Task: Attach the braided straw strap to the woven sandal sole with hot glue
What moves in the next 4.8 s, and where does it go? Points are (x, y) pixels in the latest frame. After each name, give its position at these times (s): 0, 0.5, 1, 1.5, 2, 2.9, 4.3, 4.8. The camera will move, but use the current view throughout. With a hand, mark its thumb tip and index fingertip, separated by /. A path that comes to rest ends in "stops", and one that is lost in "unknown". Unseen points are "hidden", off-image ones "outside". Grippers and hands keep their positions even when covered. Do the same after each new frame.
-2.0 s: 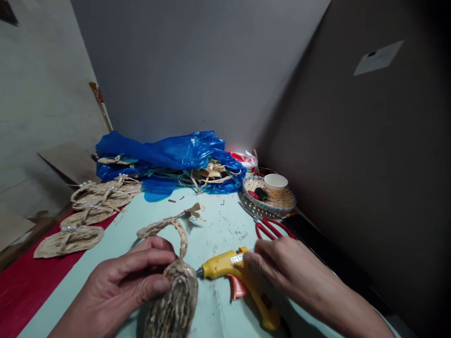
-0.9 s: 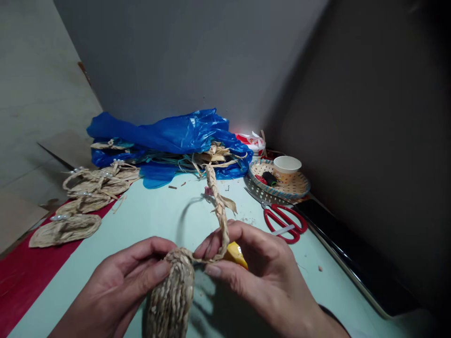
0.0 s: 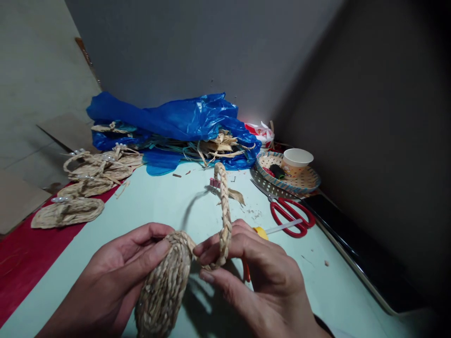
woven straw sandal sole: (166, 284) (163, 284) (165, 281) (175, 271) (193, 297) (197, 294) (194, 274) (202, 292)
braided straw strap with pink clip: (226, 221) (226, 219) (220, 218) (222, 198) (225, 203) (220, 208) (224, 195) (229, 204)
left hand: (186, 242)/(178, 236) (182, 239)/(177, 236) (176, 237)/(174, 230) (177, 229)/(171, 216) (185, 235)/(185, 236) (142, 208)/(165, 208) (160, 216)/(157, 206) unknown
right hand: (200, 270)/(204, 273) (196, 272)/(198, 274) (190, 265)/(188, 260) (186, 271)/(191, 235) (203, 287)/(192, 247) (212, 282)/(193, 250) (210, 275)/(194, 238) (204, 278)/(205, 260)

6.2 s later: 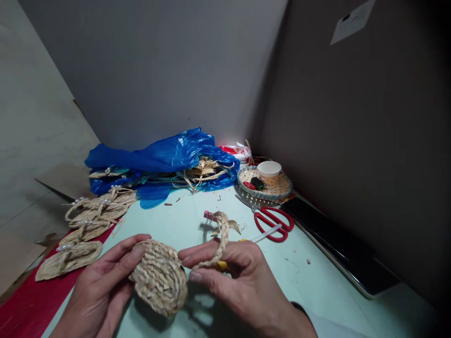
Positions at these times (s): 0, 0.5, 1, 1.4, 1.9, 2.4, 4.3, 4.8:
woven straw sandal sole: (159, 276) (158, 266) (163, 269) (164, 322) (159, 305) (151, 298) (172, 279) (167, 287)
braided straw strap with pink clip: (223, 242) (218, 253) (218, 230) (203, 242) (209, 238) (217, 270) (225, 247) (218, 248)
left hand: (150, 254)/(144, 237) (147, 243)/(144, 231) (150, 248)/(148, 242) (174, 267)/(181, 257) (173, 270)/(170, 251) (161, 260)/(154, 242) (164, 238)/(166, 236) (170, 250)/(166, 240)
right hand: (183, 278)/(177, 263) (166, 321)/(173, 256) (183, 279)/(182, 243) (180, 328)/(169, 276) (179, 265)/(179, 260) (179, 289)/(163, 279) (191, 279)/(179, 240) (193, 262)/(185, 250)

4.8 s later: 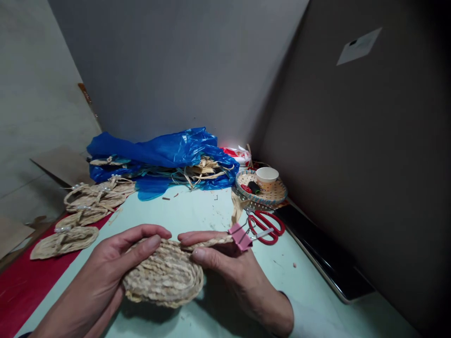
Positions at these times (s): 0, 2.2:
braided straw strap with pink clip: (215, 242) (208, 250)
right hand: (191, 253)/(184, 241) (208, 256)/(193, 254)

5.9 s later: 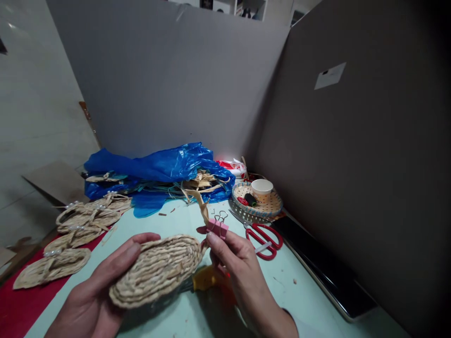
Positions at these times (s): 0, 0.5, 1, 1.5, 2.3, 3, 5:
woven straw sandal sole: (156, 270) (149, 296) (96, 238) (94, 238) (129, 245) (135, 254) hidden
braided straw strap with pink clip: (207, 242) (189, 260) (161, 268) (91, 337) (118, 334) outside hidden
left hand: (142, 243)/(150, 235) (168, 279)/(164, 249) (97, 231)/(83, 208) (92, 229)/(85, 209) (120, 232)/(116, 209) (136, 243)/(136, 237) unknown
right hand: (206, 231)/(196, 240) (191, 225)/(184, 239) (203, 203)/(206, 222) (138, 280)/(146, 255) (154, 251)/(159, 255) (163, 268)/(174, 247) (183, 245)/(176, 232)

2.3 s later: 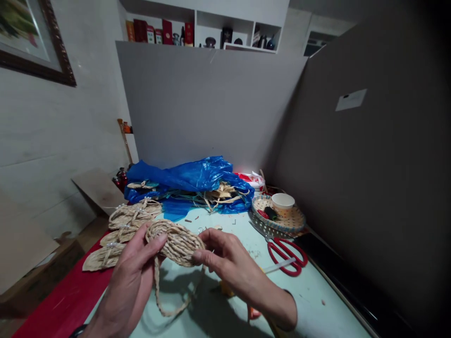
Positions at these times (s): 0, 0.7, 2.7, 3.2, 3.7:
woven straw sandal sole: (175, 243) (182, 250) hidden (172, 257) (202, 294)
braided straw strap with pink clip: (171, 314) (204, 322) hidden (211, 245) (222, 248)
left hand: (169, 231)/(163, 212) (184, 241)/(179, 237) unknown
right hand: (195, 250)/(197, 255) (204, 265)/(208, 249) (216, 248)/(210, 236) (199, 284)/(194, 282) (208, 276)/(194, 268)

